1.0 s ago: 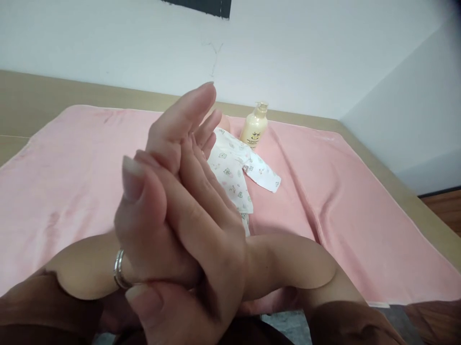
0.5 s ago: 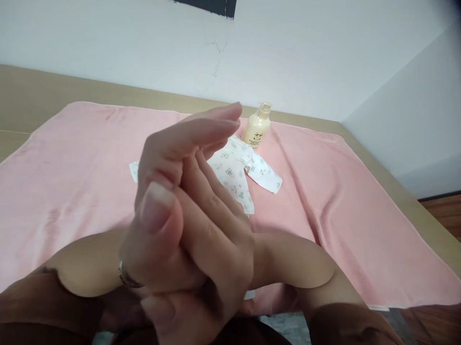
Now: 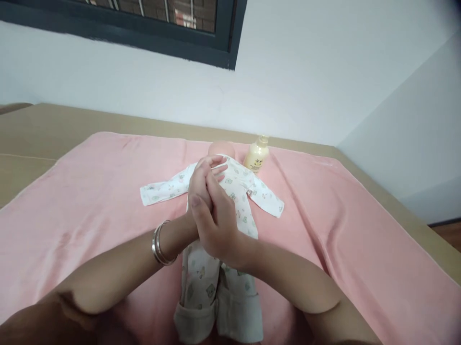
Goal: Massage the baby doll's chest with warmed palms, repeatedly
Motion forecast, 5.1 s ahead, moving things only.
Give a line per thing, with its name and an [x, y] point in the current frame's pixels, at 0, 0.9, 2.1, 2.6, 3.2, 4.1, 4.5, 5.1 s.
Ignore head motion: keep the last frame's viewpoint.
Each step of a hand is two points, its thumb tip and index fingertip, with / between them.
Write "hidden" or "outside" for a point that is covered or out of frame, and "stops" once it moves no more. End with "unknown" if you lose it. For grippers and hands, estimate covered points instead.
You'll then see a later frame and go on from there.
left hand: [210, 160]/[223, 158] [202, 158]/[209, 164] [206, 170]/[213, 165] [214, 167]/[215, 172] [215, 171]/[212, 173] [217, 175]/[212, 176] [216, 170]/[214, 174] [215, 176]/[214, 181]
right hand: [193, 194]/[193, 165] [209, 182]/[204, 168] [218, 170]/[224, 159] [218, 177]/[226, 166] [224, 175]/[226, 178] [224, 170]/[228, 173] [223, 175]/[229, 183] [223, 175]/[227, 185]

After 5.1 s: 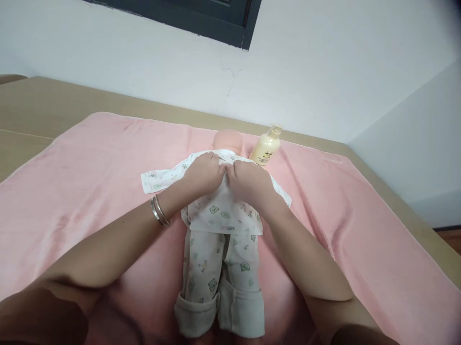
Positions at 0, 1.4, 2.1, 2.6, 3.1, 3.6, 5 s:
left hand: [221, 167]/[219, 172] [220, 162]/[221, 158] [218, 161]/[219, 158] [221, 168]/[225, 160] [217, 161]/[217, 159] [193, 125]/[195, 119] outside/[367, 294]
right hand: [230, 166]/[232, 177] [227, 166]/[233, 155] [228, 169]/[234, 160] [229, 166]/[237, 157] [238, 158]/[236, 161] [221, 164]/[226, 148] [216, 171]/[213, 157]

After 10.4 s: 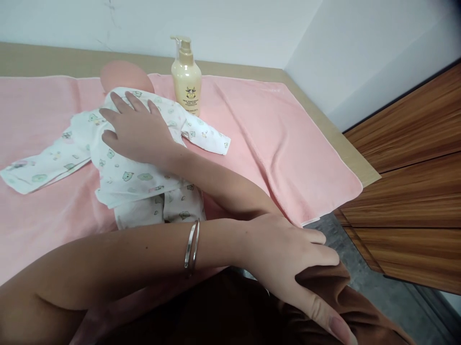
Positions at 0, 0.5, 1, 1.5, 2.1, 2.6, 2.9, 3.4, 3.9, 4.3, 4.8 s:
left hand: outside/[313, 278] [358, 325]/[312, 273] [295, 252]/[300, 247] [295, 251]/[300, 257] [297, 253]/[294, 259] [291, 251]/[284, 247] [292, 252]/[282, 252] [290, 253]/[284, 254] [292, 253]/[289, 254] [294, 255]/[293, 258] [294, 254]/[292, 240]

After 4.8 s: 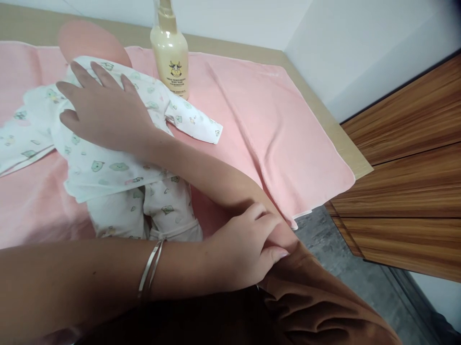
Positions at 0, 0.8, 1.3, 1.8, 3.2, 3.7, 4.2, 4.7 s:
left hand: [283, 252]/[282, 237] [282, 251]/[271, 242] [281, 252]/[267, 246] [282, 251]/[268, 244] [283, 256]/[267, 248] [284, 257]/[269, 248] [282, 253]/[274, 237] [283, 254]/[270, 243]

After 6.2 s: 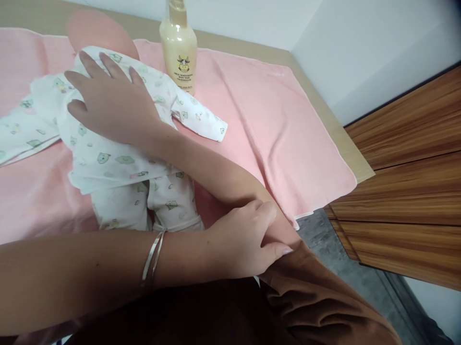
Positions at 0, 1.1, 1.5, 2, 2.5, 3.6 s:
pale yellow pump lotion bottle: [179, 50] [179, 50] [179, 50] [179, 50] [179, 50] [171, 71]
left hand: [286, 248]/[263, 234] [238, 262]/[254, 247] [173, 190]/[189, 173] [297, 171]/[300, 207] unknown
right hand: [83, 98]/[72, 83] [78, 101]/[73, 84] [74, 104]/[66, 82] [70, 102]/[63, 78] unknown

